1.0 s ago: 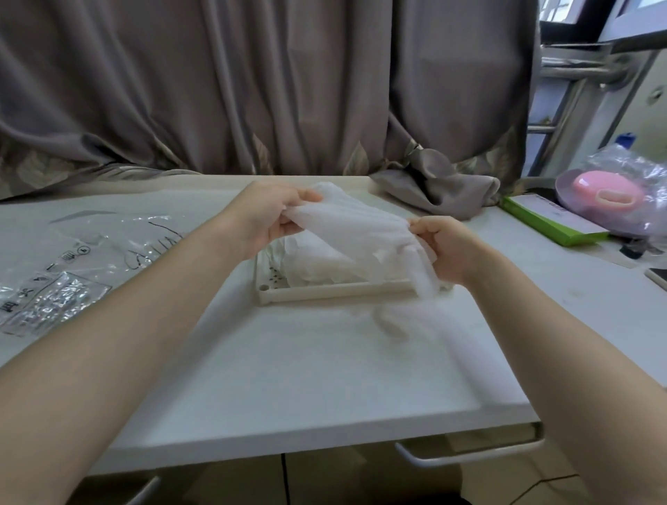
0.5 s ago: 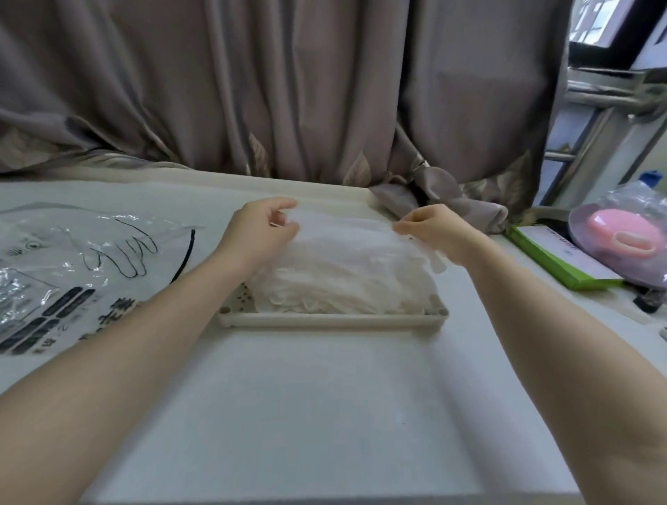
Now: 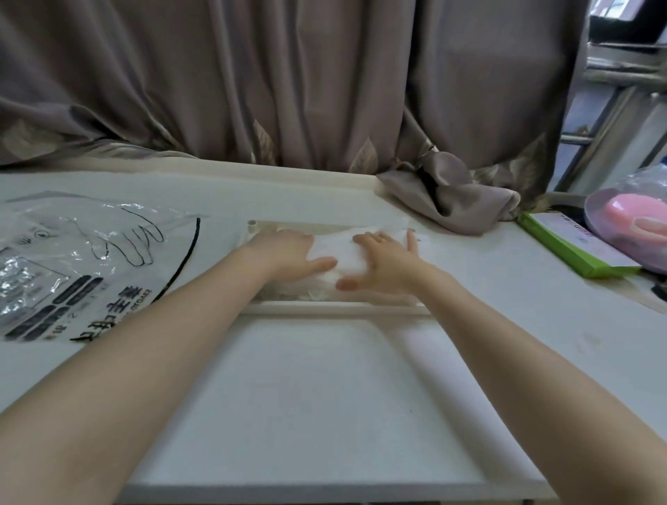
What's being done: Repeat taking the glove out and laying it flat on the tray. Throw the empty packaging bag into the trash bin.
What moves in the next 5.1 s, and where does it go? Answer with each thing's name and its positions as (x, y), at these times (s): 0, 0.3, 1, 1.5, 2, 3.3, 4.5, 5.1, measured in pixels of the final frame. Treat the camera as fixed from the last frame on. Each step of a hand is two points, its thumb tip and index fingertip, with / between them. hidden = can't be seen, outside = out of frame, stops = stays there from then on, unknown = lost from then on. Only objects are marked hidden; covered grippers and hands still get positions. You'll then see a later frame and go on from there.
clear printed plastic packaging bag: (83, 266) (83, 266) (83, 266) (83, 266) (25, 260) (173, 266) outside outside
white rectangular plastic tray: (333, 279) (333, 279) (333, 279) (293, 266) (259, 282) stops
left hand: (331, 259)/(311, 245) (311, 271)/(297, 238) (258, 234)/(259, 220) (199, 260)/(211, 224) (172, 270)/(135, 224) (135, 262)/(158, 206) outside outside
right hand: (335, 281)/(355, 233) (362, 290)/(388, 238) (384, 238)/(404, 229) (363, 257)/(385, 240) (254, 234)/(263, 221) (147, 285)/(136, 258) outside outside

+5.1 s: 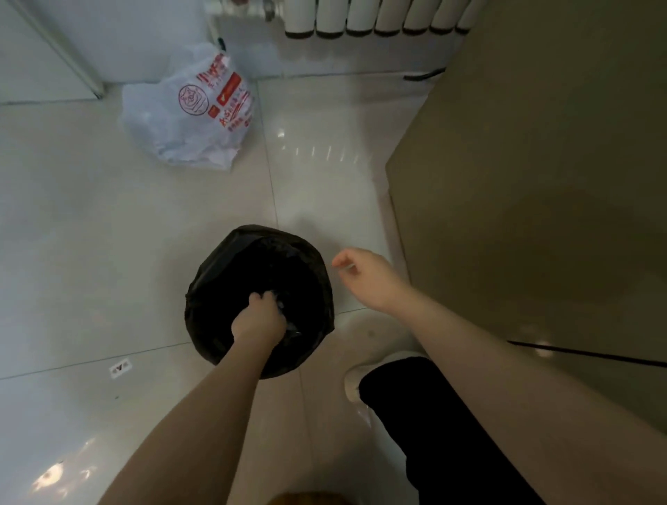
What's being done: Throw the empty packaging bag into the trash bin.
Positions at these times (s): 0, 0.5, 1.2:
left hand: (277, 309)/(265, 295) outside unknown

